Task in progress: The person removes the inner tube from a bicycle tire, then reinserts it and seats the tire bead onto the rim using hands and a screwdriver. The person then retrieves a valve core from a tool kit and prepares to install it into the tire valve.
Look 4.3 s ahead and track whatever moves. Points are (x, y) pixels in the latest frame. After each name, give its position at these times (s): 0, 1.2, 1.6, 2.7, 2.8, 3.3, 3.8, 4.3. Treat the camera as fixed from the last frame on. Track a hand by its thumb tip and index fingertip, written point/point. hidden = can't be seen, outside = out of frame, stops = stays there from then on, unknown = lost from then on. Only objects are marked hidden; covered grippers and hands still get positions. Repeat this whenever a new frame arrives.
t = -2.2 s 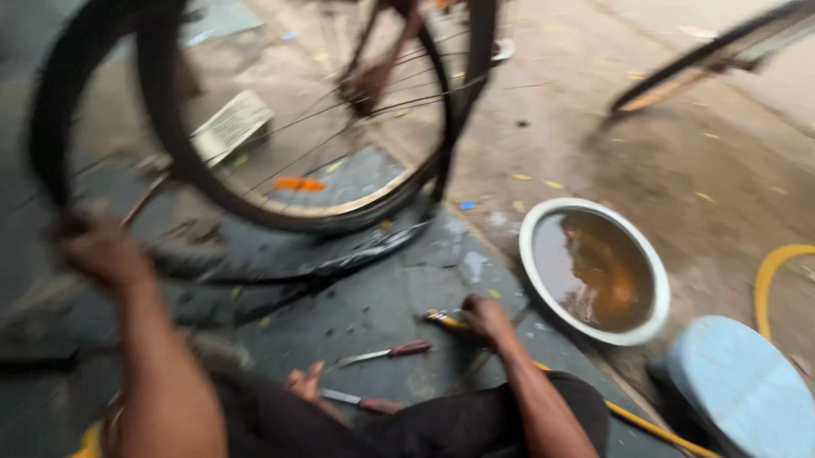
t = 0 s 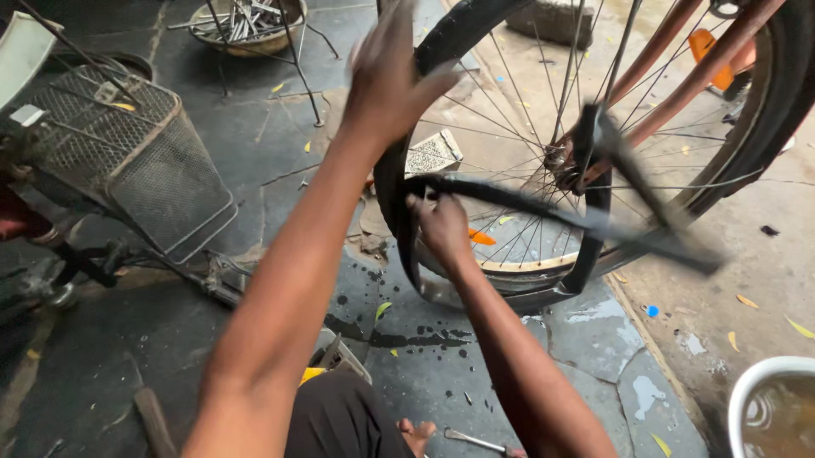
black rubber inner tube: (560, 214) (530, 240) (521, 250) (500, 248) (500, 247) (502, 250) (493, 249) (501, 249)
bicycle front wheel with black tire: (567, 159) (561, 163) (561, 165) (543, 154) (558, 157) (555, 165) stops
left hand: (467, 67)/outside (415, 211)/(369, 167) (415, 213)/(369, 173) (403, 202)/(376, 169) (394, 194)/(377, 161) (392, 201)/(358, 155) (395, 211)/(375, 189) (409, 209)/(379, 202)
right hand: (410, 195)/(421, 191) (429, 179)/(420, 198) (409, 183)/(390, 200) (401, 273)/(415, 246) (400, 241)/(401, 233) (414, 247)/(417, 238) (403, 274)/(421, 260) (419, 222)/(411, 209)

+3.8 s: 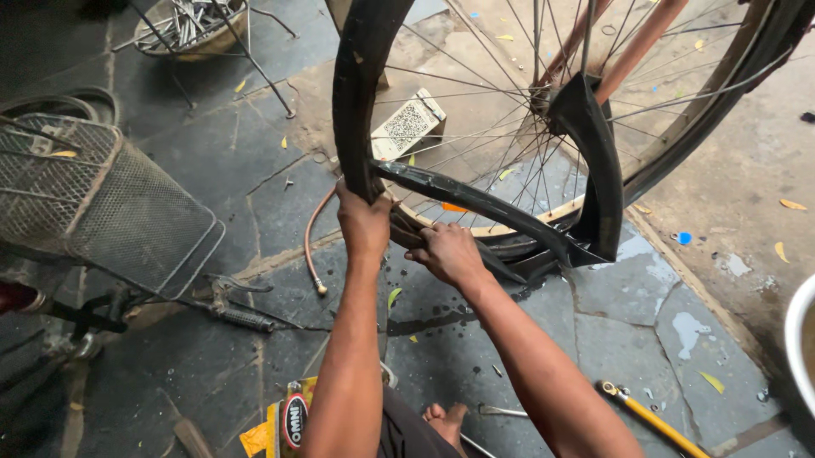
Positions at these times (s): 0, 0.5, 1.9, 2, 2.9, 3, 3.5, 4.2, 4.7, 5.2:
black rubber inner tube: (497, 210) (496, 211) (474, 219) (479, 219) (478, 217) (477, 217) (479, 213) (481, 214) (481, 216) (488, 242)
bicycle front wheel with black tire: (548, 99) (547, 99) (534, 104) (536, 100) (536, 99) (535, 100) (543, 99) (545, 99) (545, 100) (500, 171)
left hand: (382, 194)/(356, 175) (396, 189)/(364, 188) (381, 206)/(365, 207) (382, 204)/(367, 207) (378, 202)/(362, 202) (376, 202)/(362, 201) (380, 199)/(367, 201) (382, 195)/(366, 194) (382, 193)/(369, 189) (404, 215)/(385, 195)
right hand: (407, 256)/(423, 238) (411, 199)/(401, 186) (398, 182)/(401, 192) (400, 180)/(400, 189) (401, 185)/(398, 189) (402, 185)/(398, 192) (405, 184)/(401, 192) (408, 185)/(408, 186) (400, 189)/(404, 184) (447, 272)/(450, 243)

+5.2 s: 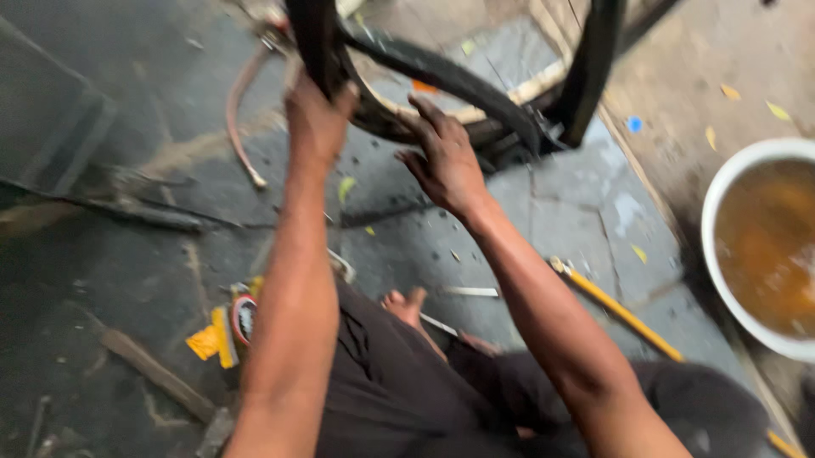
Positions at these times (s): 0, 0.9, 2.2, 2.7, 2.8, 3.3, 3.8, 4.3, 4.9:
black rubber inner tube: (471, 89) (471, 89) (471, 89) (386, 70) (392, 68) (415, 64) (394, 68) (400, 69) (416, 70)
bicycle front wheel with black tire: (471, 32) (442, 89) (478, 6) outside outside outside outside outside outside
left hand: (355, 88)/(329, 60) (364, 75)/(328, 72) (404, 77)/(363, 61) (409, 77)/(366, 69) (409, 74)/(365, 67) (409, 73)/(365, 61) (409, 68)/(361, 54) (401, 81)/(361, 72) (402, 73)/(358, 73)
right hand: (406, 158)/(410, 124) (490, 272)/(495, 265) (417, 66)/(415, 67) (395, 36)/(389, 36) (394, 53)/(393, 47) (414, 73)/(412, 76) (401, 42)/(394, 53) (400, 44)/(389, 51) (406, 63)/(408, 66)

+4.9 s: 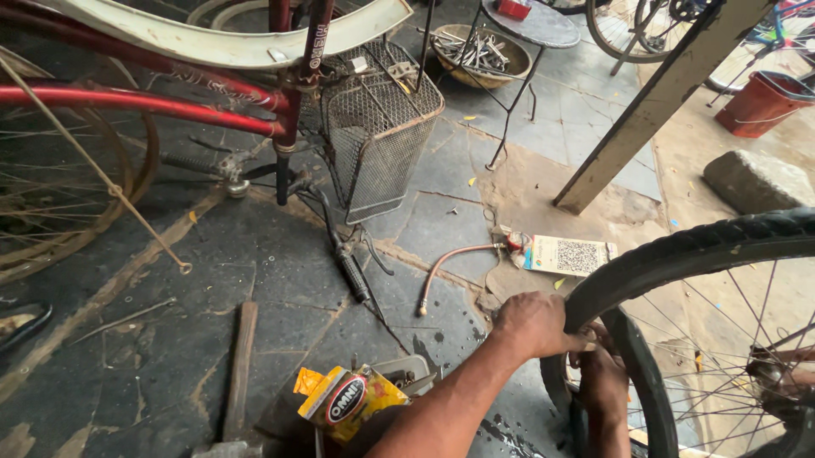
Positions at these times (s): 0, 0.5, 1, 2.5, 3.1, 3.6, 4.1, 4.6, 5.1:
black rubber inner tube: (643, 375) (645, 379) (652, 394) (677, 441) (645, 407) (673, 445) hidden hidden hidden
bicycle front wheel with black tire: (758, 363) (761, 365) (764, 372) (713, 333) (748, 364) (744, 359) outside outside outside
right hand: (583, 339)/(582, 341) (589, 337)/(573, 325) (591, 326)/(575, 321) (553, 412)/(576, 406) (556, 422)/(564, 427) (529, 401)/(547, 401) (762, 417)/(756, 378) (592, 403)/(592, 376) outside

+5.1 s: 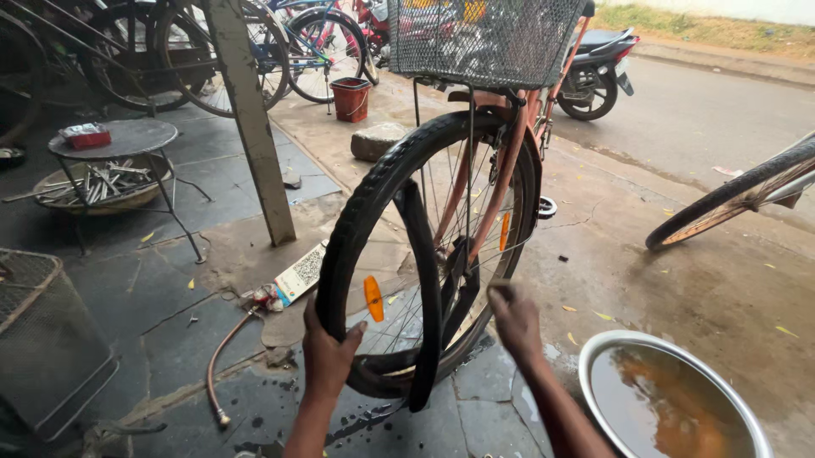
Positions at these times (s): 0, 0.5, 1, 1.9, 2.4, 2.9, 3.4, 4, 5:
black rubber inner tube: (430, 299) (427, 301) (440, 295) (450, 297) (458, 273) (454, 271) (446, 267) (457, 257) (482, 258)
left hand: (361, 323)/(314, 289) (345, 327)/(309, 303) (351, 325)/(312, 298) (355, 324)/(313, 297) (358, 322)/(315, 293) (351, 325)/(305, 288) (354, 329)/(315, 291) (382, 258)/(352, 234) (422, 162)/(412, 146)
right hand: (490, 291)/(492, 285) (470, 264)/(471, 256) (483, 249)/(489, 235) (510, 233)/(507, 218) (474, 320)/(480, 311) (382, 400)/(389, 372) (363, 376)/(355, 363) (364, 390)/(371, 375) (475, 181)/(499, 163)

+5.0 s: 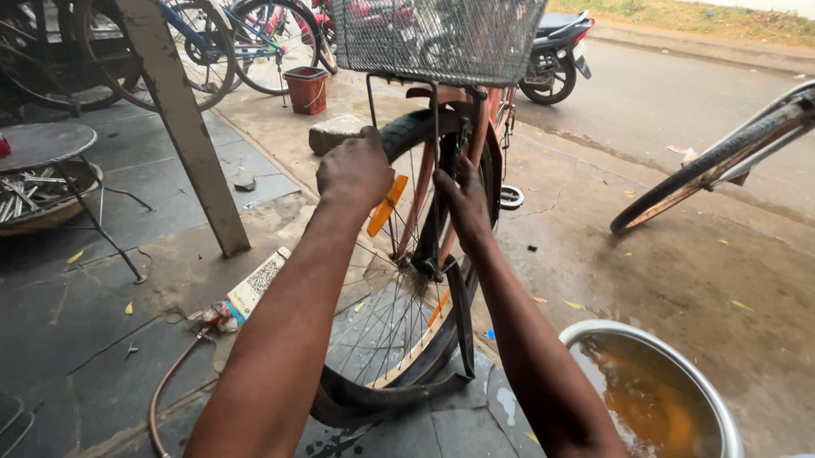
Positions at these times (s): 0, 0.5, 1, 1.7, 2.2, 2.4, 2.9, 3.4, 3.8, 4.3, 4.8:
black rubber inner tube: (446, 267) (434, 263) (443, 265) (448, 259) (440, 282) (444, 286) (444, 282) (441, 278) (444, 277) (446, 277) (447, 295)
left hand: (375, 162)/(363, 145) (378, 167)/(365, 143) (336, 326)/(282, 282) (352, 288)/(321, 259) (317, 280)/(280, 243) (312, 278)/(274, 243) (309, 276)/(264, 239) (355, 207)/(301, 177) (377, 146)/(340, 151) (370, 144)/(338, 130) (323, 347)/(258, 334)
right hand: (435, 180)/(460, 159) (424, 170)/(449, 142) (434, 190)/(436, 140) (448, 187)/(457, 174) (319, 392)/(328, 362) (320, 371)/(324, 349) (312, 375)/(289, 371) (348, 249)/(338, 233) (312, 240)/(299, 238) (301, 247)/(301, 236) (367, 409)/(382, 378)

